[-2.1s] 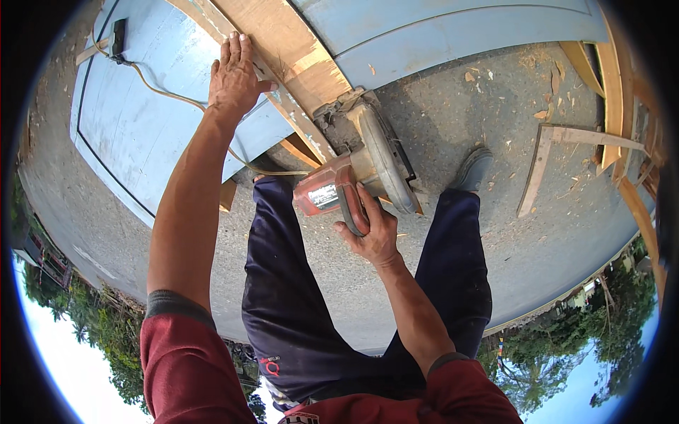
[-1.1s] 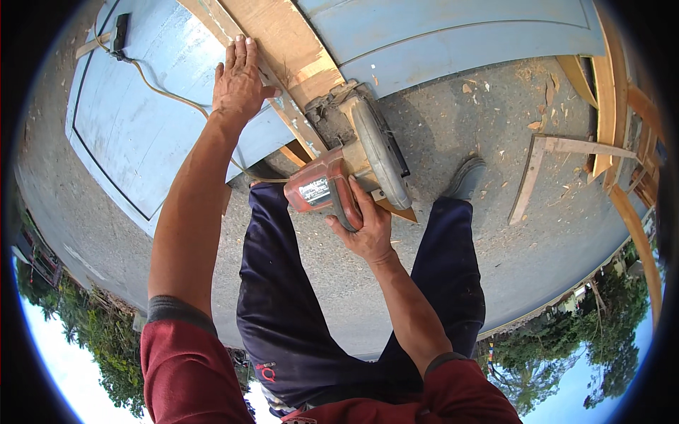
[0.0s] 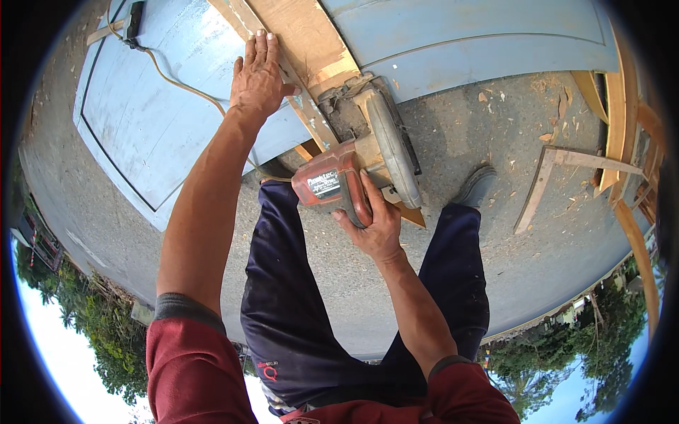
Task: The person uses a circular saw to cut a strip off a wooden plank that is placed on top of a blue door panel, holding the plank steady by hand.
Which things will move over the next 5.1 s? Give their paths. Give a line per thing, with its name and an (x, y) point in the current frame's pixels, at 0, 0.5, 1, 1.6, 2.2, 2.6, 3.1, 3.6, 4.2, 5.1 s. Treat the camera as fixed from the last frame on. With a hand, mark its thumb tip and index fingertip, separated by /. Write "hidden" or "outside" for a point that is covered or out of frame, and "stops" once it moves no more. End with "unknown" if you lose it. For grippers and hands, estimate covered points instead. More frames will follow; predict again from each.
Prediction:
red and grey circular saw: (361, 157) (357, 154) (351, 146) (345, 138) (342, 133) (337, 126) (334, 119) (333, 119) (373, 78) (321, 71)
right hand: (334, 213)/(362, 171) (333, 206)/(361, 165) (329, 200)/(358, 157) (324, 193)/(354, 149) (319, 187)/(350, 142) (316, 182)/(346, 135) (311, 177)/(343, 127) (312, 172)/(344, 122) (343, 104)/(361, 82) (268, 135)/(302, 76)

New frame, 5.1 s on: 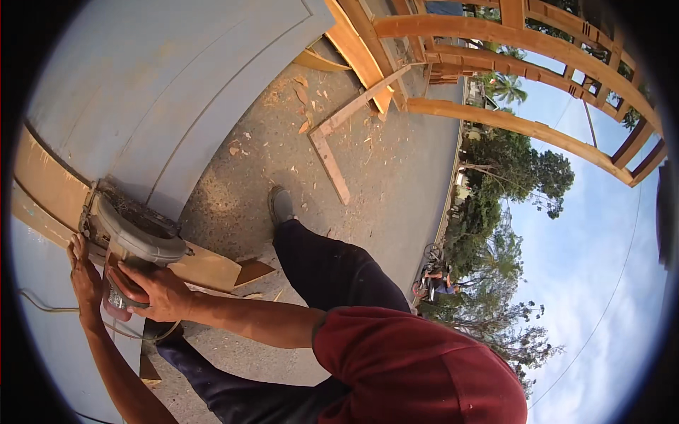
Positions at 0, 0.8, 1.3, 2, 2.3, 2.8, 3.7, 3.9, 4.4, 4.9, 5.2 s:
red and grey circular saw: (133, 246) (133, 245) (125, 246) (115, 242) (111, 245) (106, 243) (108, 236) (108, 235) (108, 232) (100, 240) (100, 242)
left hand: (90, 259)/(80, 236) (92, 257)/(78, 231) (90, 254)/(83, 233) (91, 247)/(85, 236) (90, 246)/(85, 237) (87, 242)/(85, 235) (78, 239)/(83, 239) (77, 237)/(82, 238) (70, 277)/(72, 270) (144, 265)/(122, 275) (136, 257)/(116, 249)
right hand: (139, 310)/(126, 258) (131, 316)/(120, 261) (129, 309)/(118, 258) (127, 300)/(115, 251) (124, 298)/(112, 250) (119, 296)/(109, 246) (111, 301)/(101, 248) (110, 300)/(100, 247) (114, 293)/(103, 245) (113, 289)/(101, 242) (113, 286)/(102, 241)

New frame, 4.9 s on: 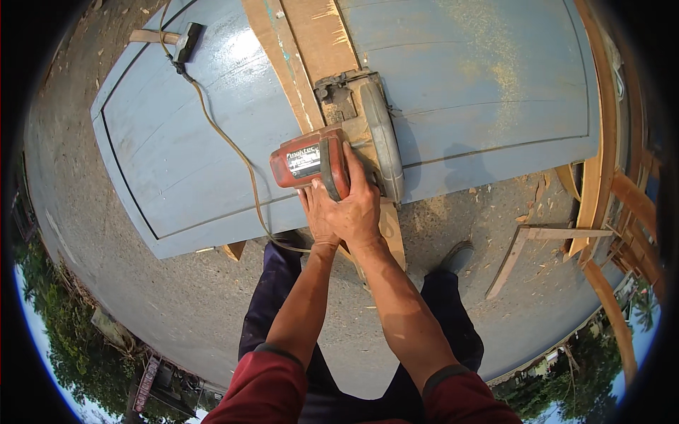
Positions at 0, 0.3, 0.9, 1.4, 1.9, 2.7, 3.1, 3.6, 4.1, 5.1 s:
red and grey circular saw: (348, 140) (345, 140) (342, 126) (337, 114) (340, 102) (343, 89) (341, 82) (342, 76) (334, 67) (319, 39)
left hand: (343, 189)/(312, 174) (344, 178)/(330, 154) (346, 183)/(333, 153) (346, 181)/(328, 150) unknown
right hand: (315, 183)/(347, 142) (318, 182)/(347, 143) (315, 164)/(346, 126) (308, 152)/(339, 114) (297, 142)/(329, 101) (288, 128)/(320, 85) (282, 123)/(316, 79) (281, 116)/(314, 72) (275, 101)/(309, 61) (269, 62)/(300, 32)

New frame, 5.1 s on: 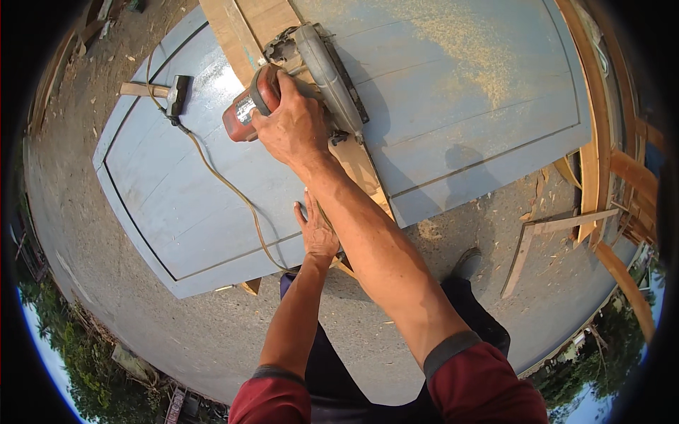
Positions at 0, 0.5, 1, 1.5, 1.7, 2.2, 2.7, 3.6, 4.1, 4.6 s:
red and grey circular saw: (302, 85) (299, 73) (301, 66) (289, 55) (283, 50) (273, 43) (265, 29) (250, 6) outside outside
right hand: (258, 116)/(283, 79) (249, 103)/(271, 70) (243, 90)/(263, 69) (238, 81)/(257, 58) (238, 74)/(262, 48) (240, 60)/(263, 35) (234, 41)/(255, 24) (226, 7)/(245, 1) (215, 2)/outside outside

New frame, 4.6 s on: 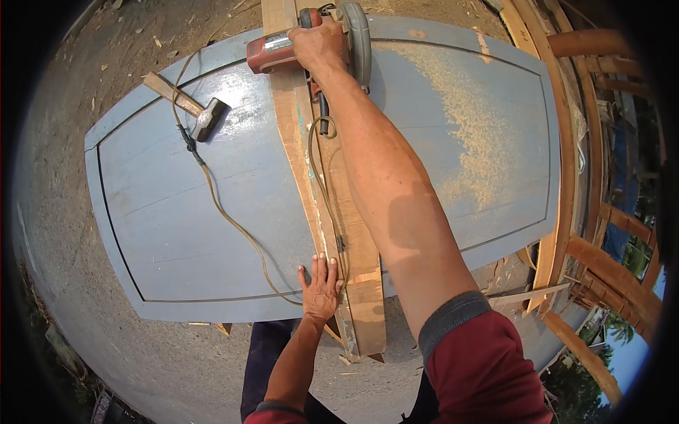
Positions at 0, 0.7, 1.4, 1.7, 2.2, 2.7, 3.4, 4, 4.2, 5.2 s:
red and grey circular saw: (318, 45) (321, 39) (322, 33) (321, 30) (322, 25) (319, 21) (313, 15) (315, 10) (310, 9) (531, 254)
left hand: (343, 280)/(334, 260) (333, 282)/(323, 262) (328, 286)/(319, 263) (329, 286)/(320, 263) (333, 289)/(322, 264) (332, 289)/(322, 266) (327, 287)/(319, 268) unknown
right hand: (301, 31)/(316, 28) (292, 21)/(300, 23) (287, 14)/(299, 16) (291, 7)/(299, 14) outside/(296, 8) outside/(294, 7) outside outside/(290, 0) outside (520, 276)/(528, 242)

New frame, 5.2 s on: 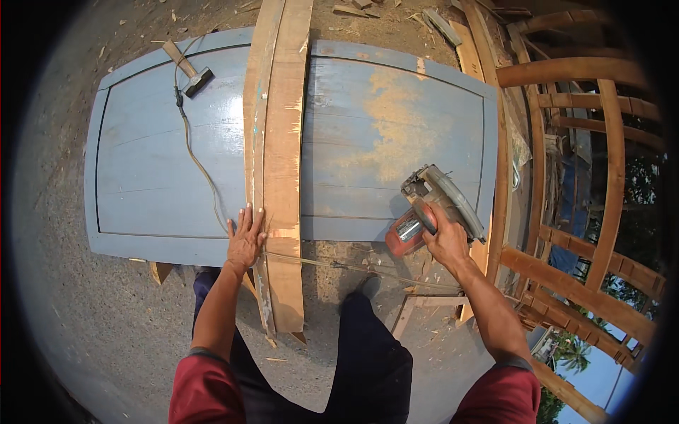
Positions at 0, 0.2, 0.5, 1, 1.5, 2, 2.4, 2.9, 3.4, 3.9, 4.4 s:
red and grey circular saw: (433, 212) (475, 298) outside hidden hidden hidden hidden (51, 322) hidden hidden outside
yellowish power cord: (292, 258) (269, 266) (256, 275) (152, 261) (136, 309) (91, 296) (74, 240) (48, 148) (71, 121) (95, 64) (127, 32)
left hand: (260, 233)/(255, 210) (259, 258)/(254, 229) (232, 289)/(216, 269) (87, 264)/(94, 255) (94, 398)/(88, 365) unknown
right hand: (424, 232)/(430, 201) (461, 317)/(466, 290) (458, 418)/(466, 405) outside outside outside/(169, 422) (134, 413)/(142, 408) (45, 318)/(53, 318) unknown

